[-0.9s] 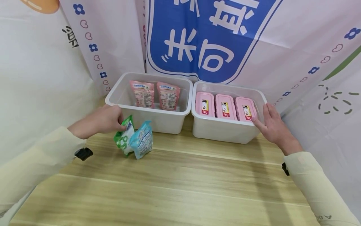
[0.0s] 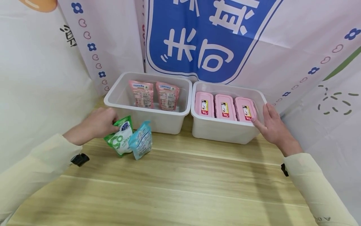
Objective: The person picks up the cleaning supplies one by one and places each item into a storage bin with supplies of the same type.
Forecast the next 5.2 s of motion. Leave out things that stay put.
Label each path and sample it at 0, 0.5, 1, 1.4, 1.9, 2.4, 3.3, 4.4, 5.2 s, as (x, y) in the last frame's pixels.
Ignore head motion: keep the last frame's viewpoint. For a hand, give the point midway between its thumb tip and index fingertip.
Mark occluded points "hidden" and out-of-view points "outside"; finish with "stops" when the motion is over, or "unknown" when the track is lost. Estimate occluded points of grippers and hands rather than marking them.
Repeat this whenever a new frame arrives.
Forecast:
green and white detergent pouch: (121, 136) (119, 136) (117, 135) (114, 132) (113, 126) (110, 122) (106, 112) (106, 97) (110, 91)
left hand: (113, 130) (112, 128) (110, 125) (107, 121) (104, 115) (102, 110) (98, 98) (94, 81) (98, 73)

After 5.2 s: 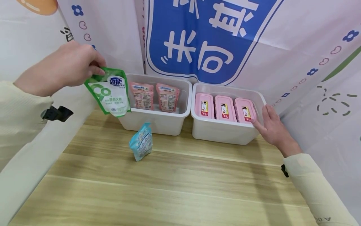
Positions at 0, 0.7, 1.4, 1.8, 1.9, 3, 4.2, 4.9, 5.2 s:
green and white detergent pouch: (111, 92) (122, 88) (129, 84) (132, 84) (132, 84) (133, 93) (135, 100) (138, 102) (138, 102)
left hand: (99, 75) (112, 70) (120, 67) (122, 66) (122, 66) (126, 79) (130, 90) (132, 92) (132, 93)

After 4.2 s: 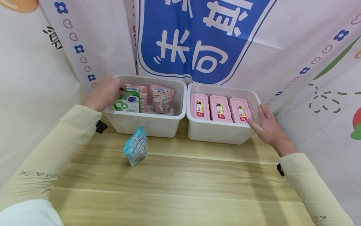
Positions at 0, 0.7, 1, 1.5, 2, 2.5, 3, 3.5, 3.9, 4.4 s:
green and white detergent pouch: (127, 103) (130, 105) stops
left hand: (122, 92) (124, 94) (124, 95) (126, 96) (127, 98) (122, 95) (119, 103) (123, 115) (126, 123) (130, 131)

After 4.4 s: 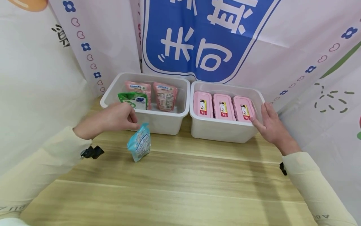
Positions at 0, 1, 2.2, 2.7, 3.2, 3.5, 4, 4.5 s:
light blue detergent pouch: (140, 143) (140, 143) (137, 139) (134, 135) (134, 131) (134, 127) (133, 125) (133, 119)
left hand: (134, 127) (133, 138) (130, 133) (128, 128) (129, 123) (129, 119) (128, 115) (129, 109)

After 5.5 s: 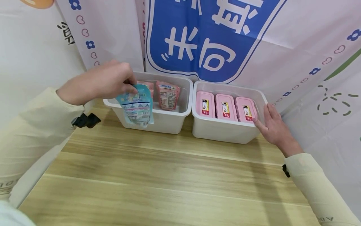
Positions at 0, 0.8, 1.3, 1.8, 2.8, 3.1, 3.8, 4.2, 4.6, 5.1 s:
light blue detergent pouch: (137, 106) (138, 97) (140, 92) (143, 89) (152, 88) (154, 88) (156, 88) (157, 91) (160, 95) (162, 97)
left hand: (132, 94) (132, 83) (134, 76) (138, 73) (147, 71) (150, 72) (152, 74) (154, 77) (156, 82) (159, 85)

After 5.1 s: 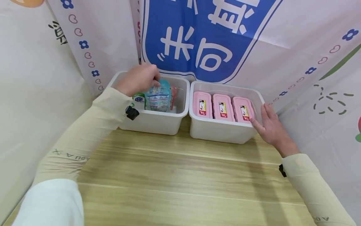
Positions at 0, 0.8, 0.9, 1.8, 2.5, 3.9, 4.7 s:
light blue detergent pouch: (159, 98) (161, 100) (161, 101) (162, 103) (163, 104) stops
left hand: (156, 86) (158, 91) (158, 91) (159, 96) (161, 97) (162, 99) (162, 101)

